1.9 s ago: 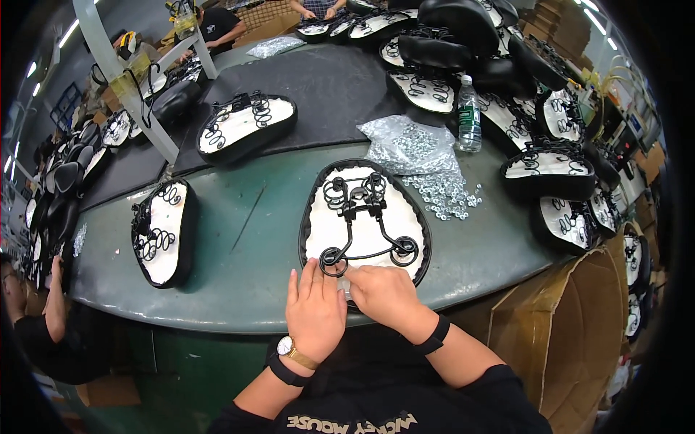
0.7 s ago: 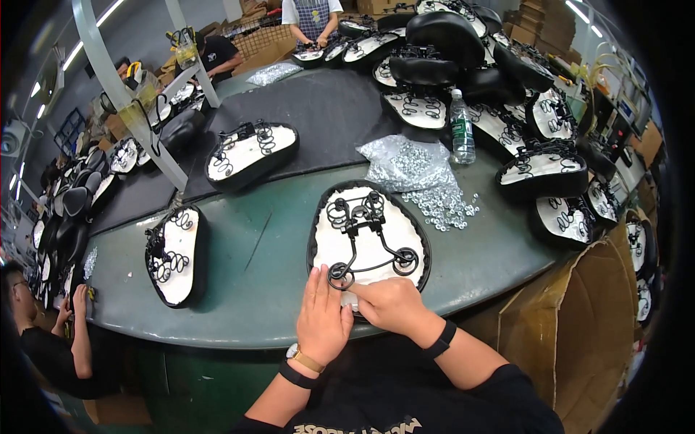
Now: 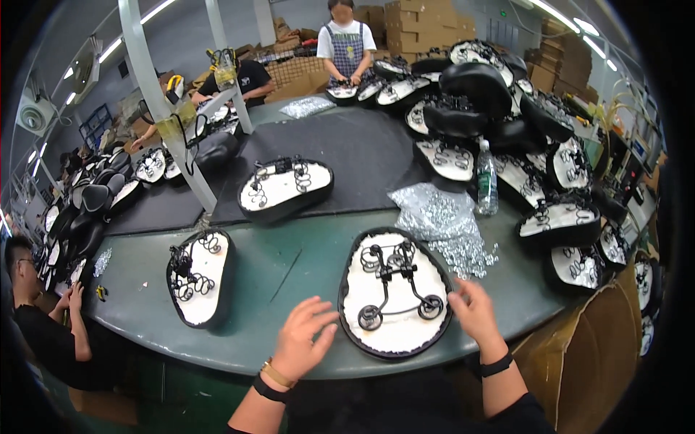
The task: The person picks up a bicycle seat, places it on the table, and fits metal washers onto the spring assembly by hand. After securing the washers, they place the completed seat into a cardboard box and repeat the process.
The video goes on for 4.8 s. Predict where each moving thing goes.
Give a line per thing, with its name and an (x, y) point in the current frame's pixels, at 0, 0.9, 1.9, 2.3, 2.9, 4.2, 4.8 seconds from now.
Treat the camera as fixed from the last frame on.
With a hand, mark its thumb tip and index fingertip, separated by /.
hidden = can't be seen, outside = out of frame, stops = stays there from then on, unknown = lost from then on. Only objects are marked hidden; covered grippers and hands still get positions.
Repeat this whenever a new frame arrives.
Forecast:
black bicycle seat with white underside and springs: (395, 293) (615, 304) hidden hidden hidden hidden hidden
black bicycle seat with white underside, springs and green dot: (286, 189) (294, 212) (342, 293) (355, 295) (389, 297) (389, 286) (389, 288)
small silver metal washer: hidden hidden hidden hidden (437, 324) (426, 317) (422, 317)
left hand: (333, 327)/(335, 315) (283, 242)/(283, 231) (303, 355)/(292, 340) (349, 365)/(349, 352) (396, 375)/(405, 354) (421, 356)/(418, 315) (422, 352)/(419, 314)
right hand: (449, 297)/(451, 279) (613, 354)/(611, 347) (493, 292)/(492, 275) (441, 319)/(440, 295) (440, 330)/(441, 323) (425, 324)/(427, 314) (423, 325)/(423, 313)

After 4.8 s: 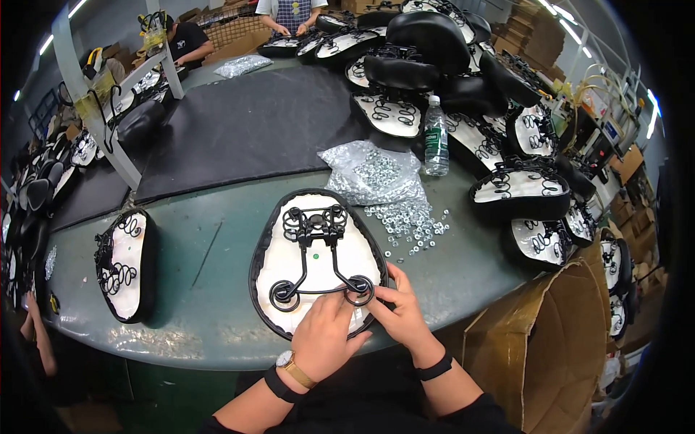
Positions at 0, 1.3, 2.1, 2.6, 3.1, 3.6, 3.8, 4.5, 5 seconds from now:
black bicycle seat with white underside, springs and green dot: (318, 263) (316, 261) (327, 267) stops
small silver metal washer: hidden (388, 292) (401, 286) (336, 345) (297, 312) (310, 298) (312, 298) (315, 300) hidden
left hand: (364, 334)/(356, 292) (362, 330)/(352, 293) (334, 347)/(333, 340) (331, 355)/(329, 351) (301, 313)/(299, 306) (310, 307)/(311, 295) (310, 302)/(310, 293) (307, 310)/(306, 295) (336, 341)/(310, 305)
right hand: (364, 303)/(363, 288) (359, 323)/(362, 297) (398, 288)/(400, 283) (338, 342)/(341, 347) (334, 314)/(328, 304) (339, 310)/(327, 304) (336, 308)/(320, 302) (332, 318)/(329, 311) (337, 316)/(326, 303)

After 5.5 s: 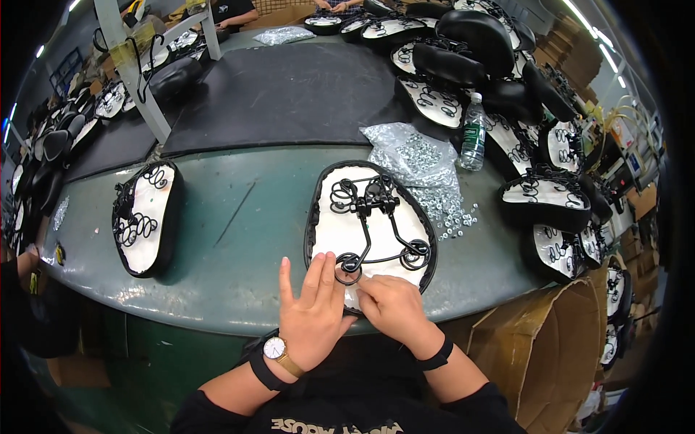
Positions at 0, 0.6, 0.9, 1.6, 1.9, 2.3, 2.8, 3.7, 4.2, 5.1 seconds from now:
left hand: (345, 319)/(343, 274) (344, 316)/(338, 282) (336, 304)/(330, 287) (337, 311)/(333, 277) (333, 303)/(335, 271) (338, 311)/(334, 275) (343, 317)/(339, 275) (338, 314)/(342, 276) (346, 314)/(340, 271) (344, 318)/(339, 279)

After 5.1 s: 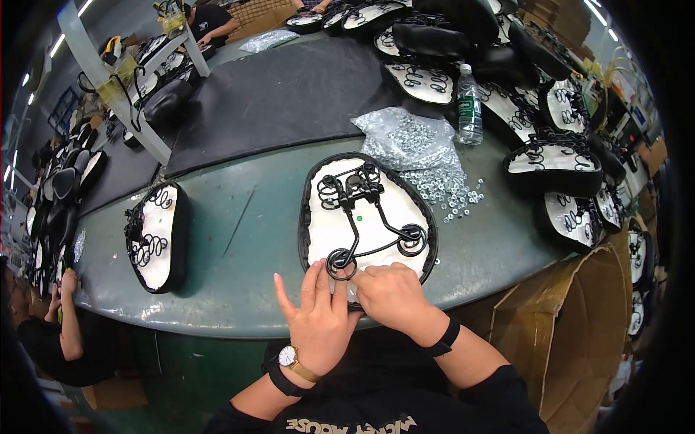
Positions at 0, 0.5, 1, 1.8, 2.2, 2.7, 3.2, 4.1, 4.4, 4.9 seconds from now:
black bicycle seat with white underside, springs and green dot: (367, 227) (367, 227) (367, 227) (363, 228) (365, 229) (350, 236) (321, 302) (342, 218) (345, 241) (348, 245)
small silver metal washer: hidden hidden (437, 261) (437, 261) (437, 261) (437, 261) (437, 261) (430, 263) (426, 273) (425, 274)
left hand: (354, 312)/(342, 274) (354, 308)/(341, 278) (356, 307)/(345, 261) (342, 312)/(332, 267) (340, 309)/(334, 267) (304, 244)/(299, 211) (311, 254)/(333, 237) (328, 300)/(318, 289) (375, 331)/(361, 323) (379, 327)/(365, 303)
right hand: (364, 284)/(358, 280) (362, 286)/(359, 280) (362, 285)/(354, 274) (357, 286)/(350, 279) (357, 290)/(349, 283) (396, 289)/(388, 279) (375, 282)/(369, 260) (428, 264)/(430, 262) (425, 270)/(429, 270) (428, 275)/(428, 268)

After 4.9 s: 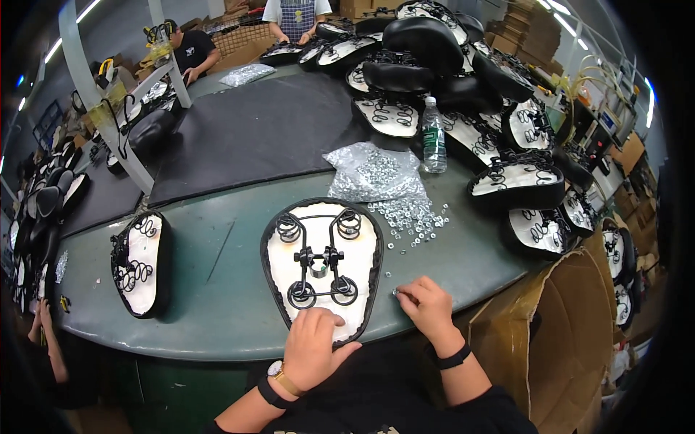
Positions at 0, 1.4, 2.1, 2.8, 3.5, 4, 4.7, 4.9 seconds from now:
black bicycle seat with white underside, springs and green dot: (321, 270) (319, 264) (304, 252) stops
small silver metal washer: (395, 293) (350, 287) hidden hidden hidden hidden hidden hidden
left hand: (356, 345)/(341, 322) (356, 334)/(344, 290) (323, 318)/(308, 284) (330, 314)/(309, 285) (329, 313)/(311, 281) (328, 313)/(309, 280) (324, 320)/(304, 277) (320, 327)/(303, 288)
right hand: (400, 295)/(399, 288) (356, 293)/(355, 285) (340, 300)/(324, 280) (331, 310)/(326, 286) (333, 310)/(326, 288) (330, 311)/(325, 287) (332, 310)/(325, 290) (357, 294)/(351, 280)

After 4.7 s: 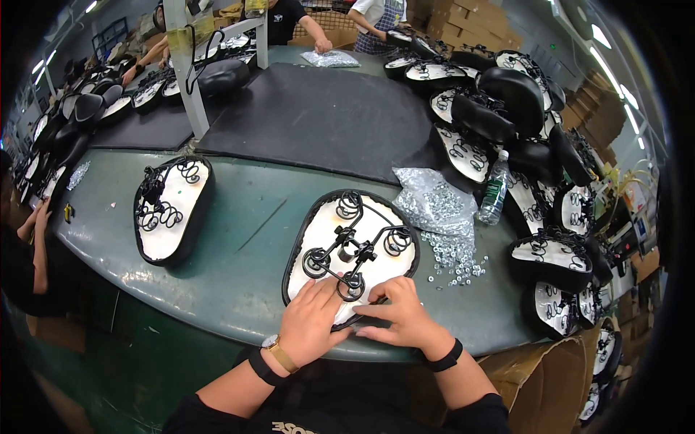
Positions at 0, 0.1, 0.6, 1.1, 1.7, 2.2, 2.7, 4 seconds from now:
black bicycle seat with white underside, springs and green dot: (350, 258) (355, 259) (373, 275) (371, 272) (371, 272) (371, 272) (382, 278) (386, 275)
small silver metal washer: hidden hidden (418, 309) (373, 343) (339, 321) (335, 335) (386, 325) hidden
left hand: (347, 329)/(348, 282) (342, 334)/(343, 293) (377, 359)/(374, 349) (362, 351)/(367, 343) (332, 326)/(332, 318) (335, 338)/(340, 334) (340, 335)/(346, 321) (362, 339)/(369, 323)
right hand: (362, 323)/(363, 302) (390, 315)/(391, 301) (420, 314)/(422, 307) (373, 345)/(373, 342) (344, 331)/(344, 319) (340, 346)/(339, 333) (385, 330)/(388, 321) (380, 312)/(383, 312)

